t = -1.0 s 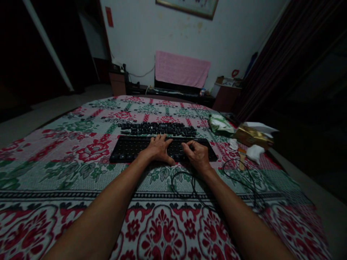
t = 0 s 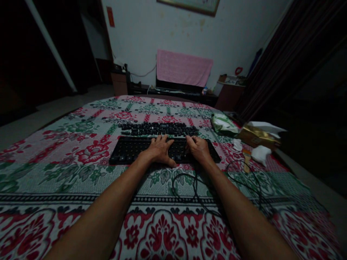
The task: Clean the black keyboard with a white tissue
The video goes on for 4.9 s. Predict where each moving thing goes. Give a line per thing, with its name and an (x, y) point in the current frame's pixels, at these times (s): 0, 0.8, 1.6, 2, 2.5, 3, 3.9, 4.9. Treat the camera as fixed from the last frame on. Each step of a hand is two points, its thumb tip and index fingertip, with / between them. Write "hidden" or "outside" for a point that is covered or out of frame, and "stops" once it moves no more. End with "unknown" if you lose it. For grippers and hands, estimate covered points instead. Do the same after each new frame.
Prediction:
small metal prying tool: (187, 151) (186, 141) hidden hidden hidden hidden hidden hidden
black keycap: hidden (180, 145) (173, 135) (172, 135) (170, 136) (168, 135) hidden hidden
left hand: (176, 168)/(174, 141) (180, 148)/(180, 148) (173, 135)/(173, 135) (172, 135)/(171, 135) (168, 135)/(169, 137) (167, 133)/(168, 133) (168, 136)/(168, 136) (171, 135)/(170, 135)
right hand: (187, 136)/(187, 144) (192, 133)/(188, 141) stops

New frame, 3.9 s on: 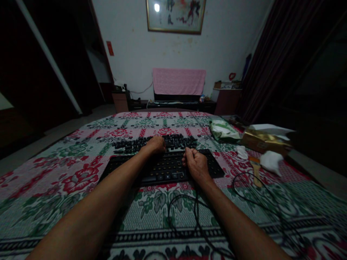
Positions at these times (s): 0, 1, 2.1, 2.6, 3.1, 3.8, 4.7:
small metal prying tool: hidden hidden hidden (180, 162) hidden hidden (175, 175)
left hand: (163, 151)/(164, 150) (166, 149)/(166, 149) (156, 149)/(156, 150) (153, 155)/(152, 157) stops
right hand: (187, 149)/(184, 157) (187, 148)/(184, 157) (186, 149)/(184, 158) (180, 156)/(181, 160) (175, 159)/(175, 164) (177, 160)/(174, 162) (170, 161)/(176, 167)

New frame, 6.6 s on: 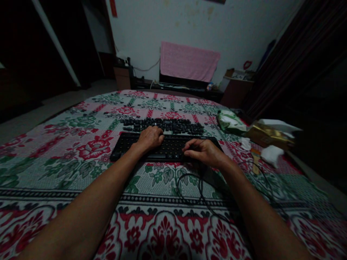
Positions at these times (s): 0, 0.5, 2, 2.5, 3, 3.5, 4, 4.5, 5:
small metal prying tool: (184, 155) (183, 153) (189, 142) (191, 140) (189, 141) (188, 140) (187, 142) stops
black keycap: hidden hidden (186, 144) (187, 140) (169, 134) (171, 139) (167, 138) (166, 139) (163, 134)
left hand: (163, 136)/(161, 135) (165, 137)/(162, 135) (185, 148)/(189, 142) (183, 148)/(191, 138) (167, 136)/(172, 134) (169, 141)/(172, 142) (165, 140)/(169, 139) (165, 141)/(166, 140) (162, 135)/(163, 137)
right hand: (186, 153)/(184, 150) (186, 146)/(185, 147) (192, 134)/(193, 137) (195, 133)/(195, 136) (196, 132)/(196, 135) (192, 134)/(192, 138) stops

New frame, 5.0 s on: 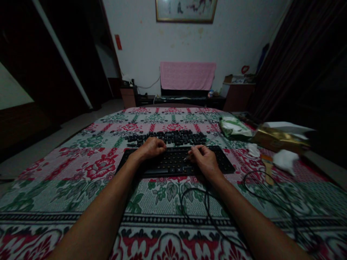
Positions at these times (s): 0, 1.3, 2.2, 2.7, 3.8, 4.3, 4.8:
black keycap: (165, 148) (167, 149) (166, 150) (167, 146) (172, 144) hidden hidden
left hand: (164, 149)/(165, 151) (165, 152)/(168, 152) (164, 154)/(166, 155) (165, 148)/(167, 146) (171, 145)/(172, 144) (167, 140)/(168, 140) (150, 150)/(153, 149)

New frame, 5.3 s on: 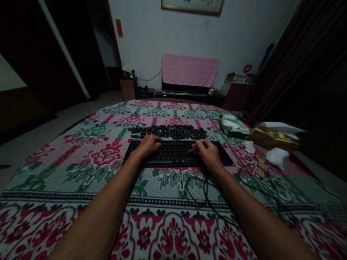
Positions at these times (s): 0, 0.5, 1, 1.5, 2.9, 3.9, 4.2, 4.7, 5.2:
small metal prying tool: (191, 149) (193, 148) (193, 148) (188, 156) (187, 158) (188, 151) stops
black keycap: hidden hidden hidden hidden hidden (182, 155) (184, 151) (182, 152) (177, 150)
left hand: (160, 144)/(161, 140) (163, 142)/(164, 139) (163, 142)/(164, 140) (163, 142)/(163, 140) (163, 142)/(163, 140) (178, 150)/(180, 144) (186, 153)/(184, 151) (181, 153)/(178, 151) (177, 154)/(177, 152)
right hand: (196, 140)/(197, 144) (199, 138)/(199, 142) (198, 140)/(198, 142) (189, 152)/(189, 152) (187, 151)/(187, 152) (192, 142)/(192, 145) (192, 140)/(191, 144) (189, 141)/(190, 144) (194, 140)/(194, 143)

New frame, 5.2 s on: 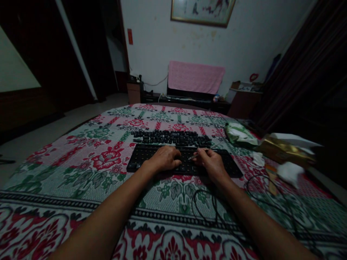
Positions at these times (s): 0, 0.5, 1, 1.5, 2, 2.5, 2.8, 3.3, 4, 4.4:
black keycap: (179, 158) (182, 158) (169, 144) (171, 144) (172, 143) (170, 142) hidden hidden hidden hidden
left hand: (179, 162)/(180, 160) (180, 160)/(183, 158) (168, 146)/(169, 144) (171, 143)/(171, 143) (173, 144)/(171, 143) (170, 143)/(171, 143) (171, 144)/(171, 144) (171, 144)/(171, 145) (171, 142)/(170, 143) (171, 141)/(171, 142)

